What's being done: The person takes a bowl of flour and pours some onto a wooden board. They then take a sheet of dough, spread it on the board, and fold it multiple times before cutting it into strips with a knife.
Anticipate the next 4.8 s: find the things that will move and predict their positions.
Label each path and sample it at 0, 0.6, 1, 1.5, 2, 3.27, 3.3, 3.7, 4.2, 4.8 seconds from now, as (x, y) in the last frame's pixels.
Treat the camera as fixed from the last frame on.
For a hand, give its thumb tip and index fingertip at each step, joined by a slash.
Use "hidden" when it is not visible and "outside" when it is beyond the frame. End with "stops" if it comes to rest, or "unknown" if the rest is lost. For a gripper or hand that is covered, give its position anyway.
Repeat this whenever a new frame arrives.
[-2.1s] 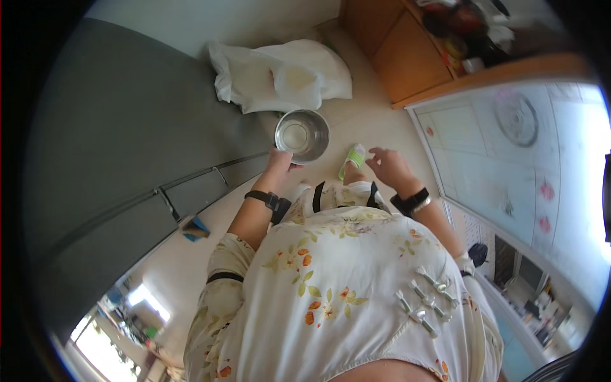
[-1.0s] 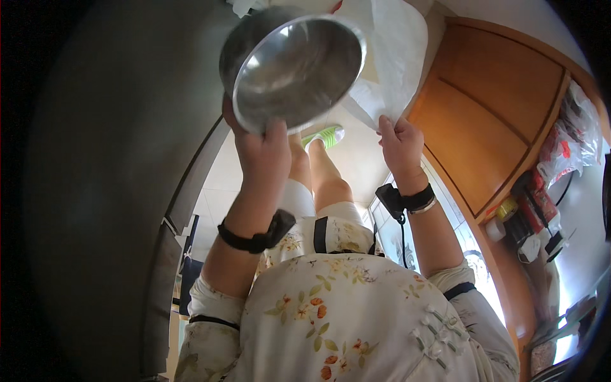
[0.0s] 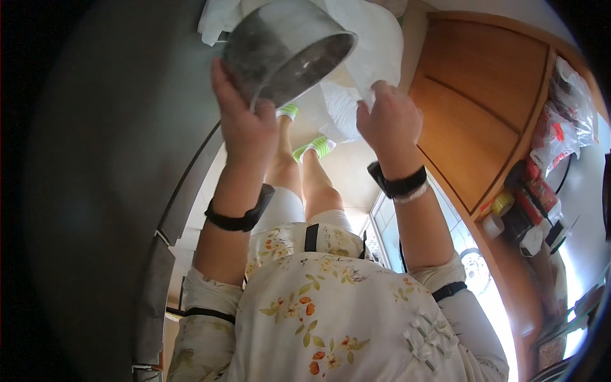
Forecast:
small stainless steel bowl: (286, 53) (340, 70) (335, 67) (329, 63) (323, 60) (295, 94) (295, 98) (225, 314) (176, 329) (169, 332)
white flour sack: (363, 62) (351, 49) (355, 46) (348, 48) (346, 47) (358, 38) (358, 38) (358, 38) hidden hidden
left hand: (259, 96)/(216, 60) (336, 79)/(325, 45) (330, 33)/(328, 11) (331, 79)/(326, 71) (324, 63)/(324, 61) (283, 129)/(290, 111) (281, 138)/(288, 118) (225, 316)/(228, 311) (190, 333)/(187, 326) (174, 334)/(171, 327)
right hand: (366, 104)/(375, 90) (358, 86)/(360, 98) (352, 77)/(354, 78) (351, 108)/(353, 110) (374, 92)/(374, 92) (407, 222)/(408, 212) (407, 224)/(408, 214) (371, 221)/(377, 219) (177, 233)/(180, 229) (106, 252)/(106, 250)

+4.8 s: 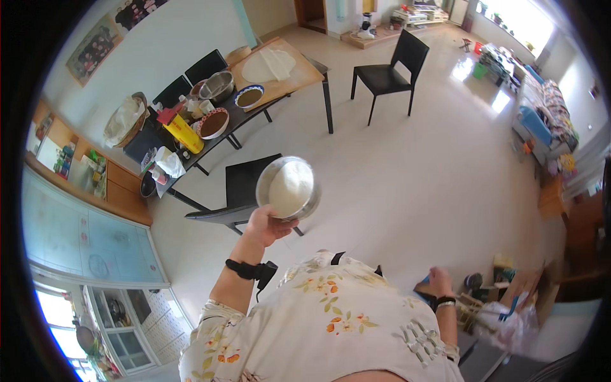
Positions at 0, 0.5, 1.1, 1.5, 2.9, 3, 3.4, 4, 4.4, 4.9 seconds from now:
small stainless steel bowl: (288, 188) (309, 127) (305, 74) (295, 61) (274, 35) (271, 36) (268, 35) (272, 41) (278, 38) (305, 64)
round wooden sieve: (238, 55) (238, 55) (238, 55) (238, 55) (258, 48) (266, 47) (276, 46) (280, 59) (269, 48) (267, 39)
left hand: (277, 210)/(289, 209) (305, 142)/(310, 142) (305, 82)/(305, 83) (297, 69)/(297, 71) (285, 43)/(279, 51) (280, 43)/(272, 51) (270, 39)/(258, 46) (277, 45)/(270, 53) (285, 41)/(277, 52) (316, 73)/(311, 81)
right hand: (430, 273)/(431, 271) (438, 181)/(437, 181) (412, 108)/(413, 110) (352, 47)/(350, 47) (267, 46)/(267, 49) (273, 45)/(272, 49) (281, 46)/(281, 48) (289, 59)/(292, 59) (277, 47)/(278, 50) (273, 38)/(273, 41)

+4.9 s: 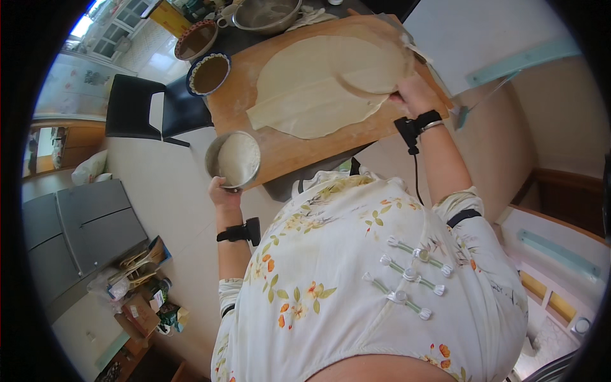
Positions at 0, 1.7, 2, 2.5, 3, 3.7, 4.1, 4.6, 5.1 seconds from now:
round wooden sieve: (372, 59) (324, 89) (313, 92) (296, 57) (308, 40) (285, 52) (267, 42) (326, 49) (345, 53)
left hand: (222, 178)/(225, 167) (244, 178)/(246, 177) (239, 187)/(227, 185) (275, 182)/(263, 176) (266, 203)/(257, 199) (259, 195)/(253, 187) (258, 207)/(254, 200) (244, 187)/(238, 180) (260, 85)/(258, 83)
right hand: (394, 77)/(389, 78) (364, 95)/(365, 98) (348, 99)/(351, 100) (332, 58)/(337, 63) (341, 42)/(344, 48) (327, 49)/(332, 53) (312, 38)/(316, 41) (362, 42)/(364, 40) (382, 59)/(383, 51)

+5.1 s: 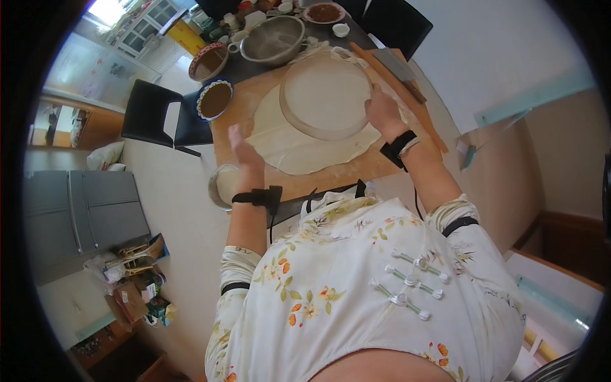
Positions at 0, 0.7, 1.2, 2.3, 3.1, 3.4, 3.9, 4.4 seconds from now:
round wooden sieve: (327, 95) (350, 96) (374, 65) (381, 71) stops
left hand: (246, 124)/(248, 119) (264, 133)/(260, 130) (287, 219)/(283, 219) (286, 183)/(284, 170) (320, 157)/(307, 135) (335, 158)/(318, 137) (377, 151)/(368, 128) (374, 145)/(364, 123)
right hand: (366, 102)/(369, 92) (390, 104)/(391, 96) (397, 77)/(399, 82) (324, 173)/(315, 151) (374, 168)/(374, 150) (363, 175)/(356, 161) (402, 180)/(398, 176) (399, 175)/(394, 171)

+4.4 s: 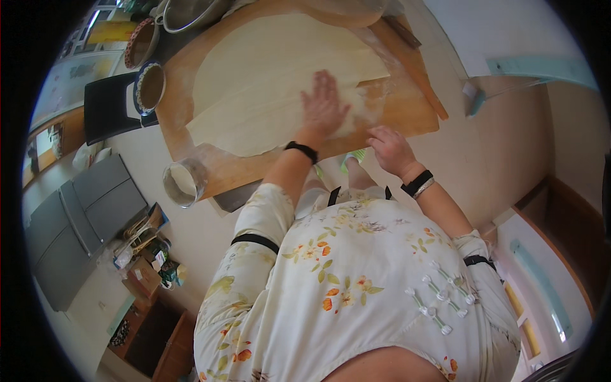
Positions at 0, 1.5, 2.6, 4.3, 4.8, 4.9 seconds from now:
large sheet of dough: (284, 82) (284, 82) (277, 84) (266, 71) stops
left hand: (345, 105)/(330, 76) (246, 161)/(229, 147) (239, 137)/(237, 142) (256, 80)/(258, 72) (249, 115)/(250, 103) (251, 117)/(251, 102)
right hand: (377, 147)/(371, 142) (367, 131)/(364, 109) (331, 118)/(333, 125) (288, 64)/(292, 62) (302, 94)/(298, 88) (303, 98)/(298, 91)

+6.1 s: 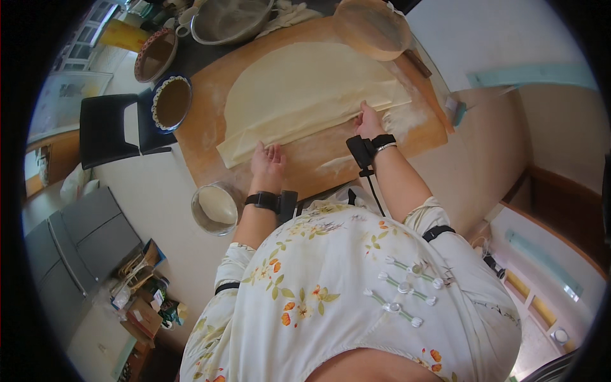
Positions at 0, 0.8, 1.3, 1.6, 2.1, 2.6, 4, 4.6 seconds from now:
large sheet of dough: (309, 97) (305, 93) (304, 92) (303, 93) (306, 101) (310, 108) (311, 108) (302, 109)
left hand: (258, 142)/(267, 146) (257, 132)/(260, 135) (254, 129)/(251, 131) (251, 131)/(254, 129) (252, 145)/(247, 144) (250, 163)/(246, 164) (259, 157)/(263, 164) (254, 152)/(256, 156)
right hand: (361, 100)/(360, 106) (361, 95)/(366, 100) (362, 86)/(366, 89) (366, 86)/(365, 88) (372, 97)/(373, 94) (380, 104)/(379, 105) (370, 108)/(372, 117) (364, 98)/(365, 102)

